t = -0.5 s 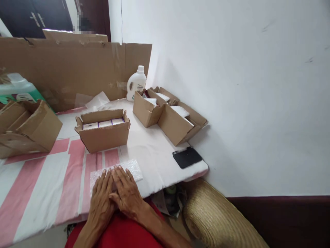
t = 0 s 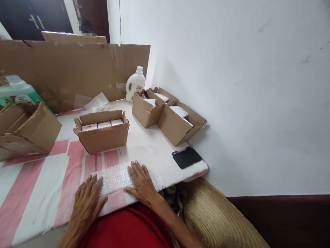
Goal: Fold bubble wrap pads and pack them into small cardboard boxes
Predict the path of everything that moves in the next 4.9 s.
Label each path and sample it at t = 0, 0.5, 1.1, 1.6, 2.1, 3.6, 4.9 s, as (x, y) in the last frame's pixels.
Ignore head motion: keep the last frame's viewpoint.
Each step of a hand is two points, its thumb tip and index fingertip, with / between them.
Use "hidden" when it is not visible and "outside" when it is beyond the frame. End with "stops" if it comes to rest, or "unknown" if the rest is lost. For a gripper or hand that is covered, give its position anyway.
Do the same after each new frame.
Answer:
bubble wrap sheet: (114, 179) (116, 180) (127, 175) (128, 177) (129, 179) (137, 127) (165, 123)
left hand: (103, 196)/(102, 181) (109, 200)/(110, 195) (122, 178)/(120, 180) (124, 177)/(123, 177) (126, 176)/(124, 176) (100, 137)/(97, 123) (81, 143)/(65, 136)
right hand: (124, 189)/(127, 168) (113, 191)/(113, 192) (136, 178)/(137, 184) (140, 178)/(139, 181) (142, 177)/(142, 177) (138, 122)/(136, 123) (131, 107)/(126, 110)

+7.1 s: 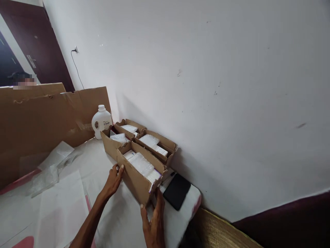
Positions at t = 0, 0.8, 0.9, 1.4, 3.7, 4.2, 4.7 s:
cardboard box of red snack packets: outside outside outside outside hidden (20, 237) (55, 203)
bubble wrap sheet: (56, 156) (56, 156) (56, 156) (56, 156) (66, 158) (76, 135) (93, 232)
right hand: (145, 205)/(157, 190) outside/(74, 240) outside outside (70, 164)/(74, 160) (75, 139)/(83, 140) (107, 207)/(110, 205)

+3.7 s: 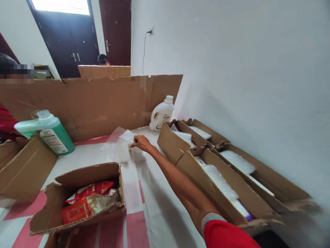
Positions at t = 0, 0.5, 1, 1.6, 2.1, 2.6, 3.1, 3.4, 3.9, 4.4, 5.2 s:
cardboard box of red snack packets: hidden (102, 190) (129, 181) stops
bubble wrap sheet: (128, 137) (152, 122) outside outside outside outside outside outside outside outside outside
right hand: (130, 144)/(135, 143) (155, 127)/(159, 130) outside outside outside outside outside outside/(149, 223) outside outside outside

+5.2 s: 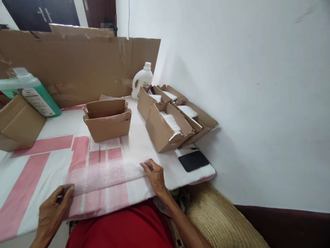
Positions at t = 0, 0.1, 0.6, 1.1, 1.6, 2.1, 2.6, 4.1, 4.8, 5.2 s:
bubble wrap sheet: (107, 175) (108, 175) (108, 175) (110, 173) (105, 175) (107, 169) (118, 171) (134, 160) (134, 153) (130, 158)
left hand: (74, 189)/(71, 189) (74, 186)/(72, 188) (78, 184)/(65, 174) (108, 183)/(103, 166) (78, 198)/(79, 183) (72, 198)/(84, 193) (107, 202)/(111, 207) (130, 164)/(128, 161) (134, 175)/(137, 166) (134, 188)/(138, 172)
right hand: (142, 163)/(144, 168) (142, 163)/(144, 164) (141, 165)/(147, 154) (113, 188)/(119, 164) (129, 181)/(134, 161) (133, 169)/(134, 171) (128, 183)/(125, 171) (140, 157)/(144, 165) (137, 157)/(139, 149) (133, 158)/(137, 145)

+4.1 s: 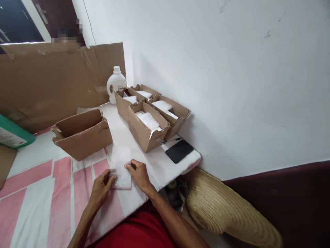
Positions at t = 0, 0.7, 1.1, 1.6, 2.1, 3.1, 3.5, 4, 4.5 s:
bubble wrap sheet: (121, 169) (119, 162) (118, 167) (119, 173) (120, 168) (121, 166) (122, 167) (108, 145) (83, 127)
left hand: (117, 176)/(116, 172) (123, 185)/(125, 175) (128, 198)/(128, 180) (127, 197)/(128, 181) (111, 189)/(119, 184) (129, 185)/(128, 169) (122, 178)/(127, 169) (91, 155)/(87, 141) (75, 156)/(70, 145)
right hand: (126, 165)/(132, 172) (122, 166)/(123, 156) (121, 167)/(123, 152) (114, 170)/(112, 157) (131, 193)/(125, 183) (124, 173)/(127, 157) (124, 184)/(126, 162) (117, 144)/(108, 141) (88, 127)/(86, 129)

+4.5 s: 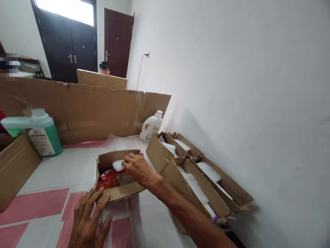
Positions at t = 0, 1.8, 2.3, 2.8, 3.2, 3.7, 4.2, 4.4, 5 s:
cardboard box of red snack packets: (120, 176) (76, 233) (152, 169) (151, 158) stops
bubble wrap sheet: (119, 165) (153, 153) stops
cardboard box of red snack packets: (16, 169) (16, 169) (16, 169) (16, 169) (16, 169) (16, 169) outside (17, 173) (74, 197)
right hand: (126, 169)/(123, 171) outside/(126, 226) (151, 214)/(168, 198) (148, 194)/(158, 181) (147, 187)/(159, 180) (134, 213)/(141, 197) (25, 224)/(42, 195) (29, 181)/(32, 178) (117, 172)/(107, 175)

